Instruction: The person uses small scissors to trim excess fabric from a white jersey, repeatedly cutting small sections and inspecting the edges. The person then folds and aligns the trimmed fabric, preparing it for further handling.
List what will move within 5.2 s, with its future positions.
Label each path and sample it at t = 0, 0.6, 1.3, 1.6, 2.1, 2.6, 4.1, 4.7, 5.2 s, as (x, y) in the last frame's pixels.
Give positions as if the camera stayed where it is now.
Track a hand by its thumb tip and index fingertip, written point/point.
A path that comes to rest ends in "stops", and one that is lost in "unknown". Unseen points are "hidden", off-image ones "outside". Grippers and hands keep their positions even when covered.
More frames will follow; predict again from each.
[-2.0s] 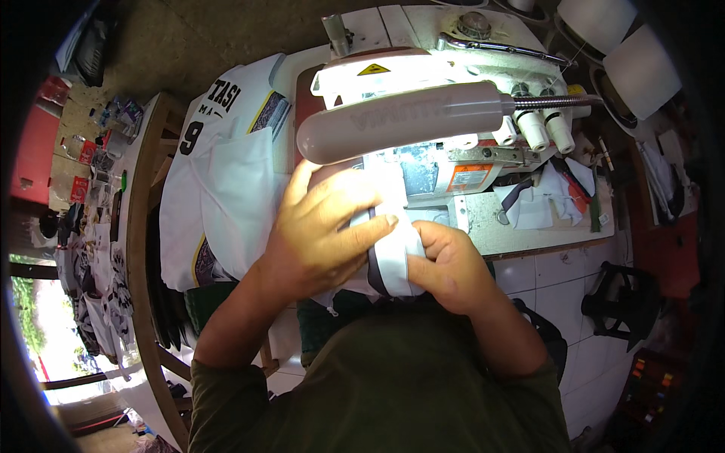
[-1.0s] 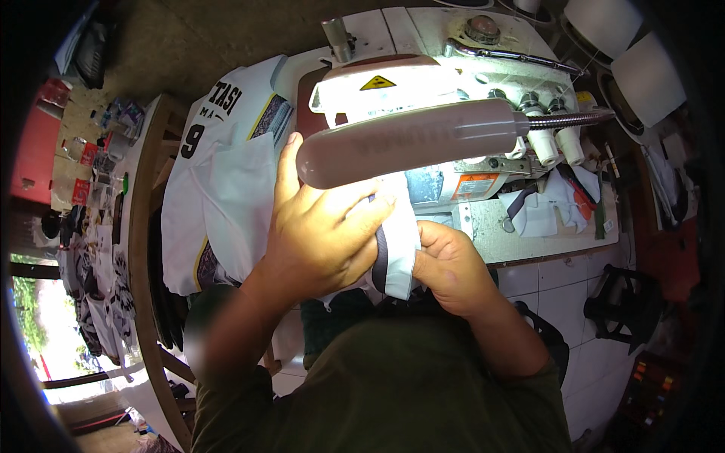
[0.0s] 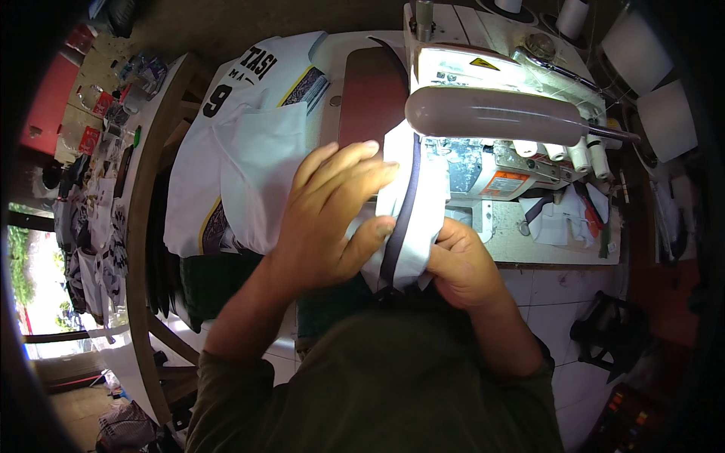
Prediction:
white jersey with black lettering and number 7: (278, 181) (323, 224) (304, 220) (308, 218) (331, 244) (304, 262) (333, 260) (324, 272) (289, 245)
white trim strip with dark edge: (411, 221) (408, 224) (412, 224) (409, 237) (424, 234) (432, 208) (430, 233) (412, 226) (435, 215)
left hand: (386, 218)/(384, 180) (341, 253)/(316, 231) (395, 285)/(369, 266) (364, 283)/(379, 276) (393, 337)/(390, 312) (136, 159)/(146, 147) (229, 294)/(235, 279) (245, 376)/(264, 350) (193, 149)/(192, 125)
right hand: (409, 252)/(388, 238) (381, 292)/(370, 278) (383, 293)/(370, 281) (391, 312)/(376, 300) (428, 248)/(409, 256) (428, 247)/(433, 249) (425, 285)/(410, 280) (397, 305)/(388, 297) (421, 285)/(415, 282)

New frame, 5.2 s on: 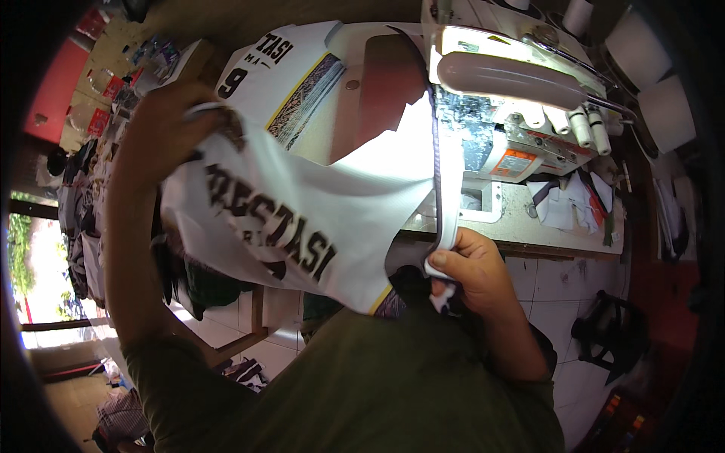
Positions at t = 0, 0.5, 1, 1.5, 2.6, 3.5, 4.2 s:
white jersey with black lettering and number 7: (306, 215) (385, 232) (368, 259) (371, 267) (406, 140) (402, 132) (395, 148)
white trim strip with dark edge: (447, 193) (446, 210) (429, 222) (427, 216) (430, 221) (430, 226) (435, 242)
left hand: (213, 120)/(212, 99) (405, 176)/(412, 147) (412, 198)/(432, 183) (416, 200)/(431, 183) (415, 206)/(444, 187) (413, 213)/(440, 194) (419, 234)/(435, 220)
right hand: (433, 261)/(427, 259) (433, 261)/(430, 264) (409, 278)/(401, 281) (447, 239)/(452, 228) (429, 234)/(414, 231) (431, 227)/(416, 229) (424, 287)/(409, 286)

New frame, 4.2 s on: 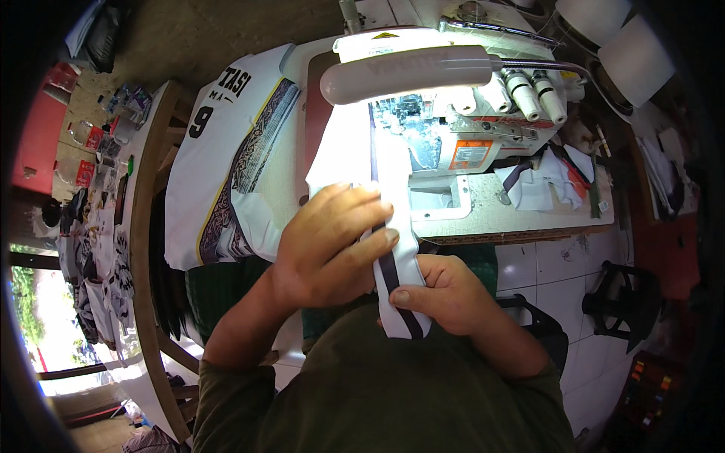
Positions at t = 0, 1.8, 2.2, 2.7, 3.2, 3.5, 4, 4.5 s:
white jersey with black lettering and number 7: (342, 164) (343, 155) (354, 154) (346, 152) (341, 194) (290, 179) (314, 176) (314, 176)
white trim strip with dark edge: (397, 249) (394, 240) (391, 215) (393, 223) (379, 205) (372, 224) (377, 197) (381, 236)
left hand: (379, 244)/(388, 228) (373, 230)/(393, 216) (373, 203)/(389, 182) (372, 212)/(390, 196) (287, 246)/(273, 229) (185, 108)/(173, 97) (367, 240)/(343, 220) (373, 319)/(376, 311)
right hand: (394, 294)/(381, 295) (394, 253)/(378, 254) (400, 222)/(381, 222) (400, 228)/(391, 236) (411, 225)/(398, 222) (396, 236)/(380, 236) (400, 255)/(391, 255) (387, 241)/(379, 249)

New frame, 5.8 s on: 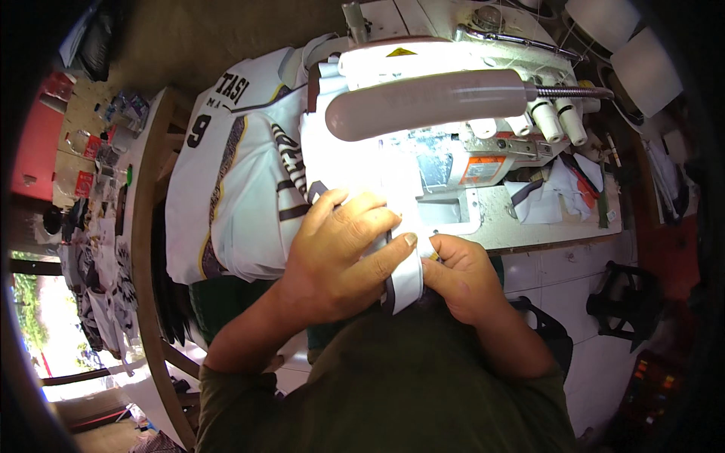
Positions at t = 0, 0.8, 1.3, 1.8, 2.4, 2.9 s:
white jersey with black lettering and number 7: (317, 170) (298, 160) (294, 148) (295, 149) (290, 147) (294, 142)
white trim strip with dark edge: (404, 260) (403, 227) (396, 221) (396, 227) (388, 234) (400, 225)
left hand: (385, 257)/(408, 238) (382, 221)/(401, 196) (385, 204)/(396, 185) (381, 216)/(399, 194) (373, 205)/(394, 182) (355, 207)/(387, 182)
right hand: (410, 262)/(397, 260) (391, 237)/(377, 233) (375, 232)/(364, 231) (362, 242)/(355, 235) (360, 242)/(353, 228) (393, 251)/(389, 255)

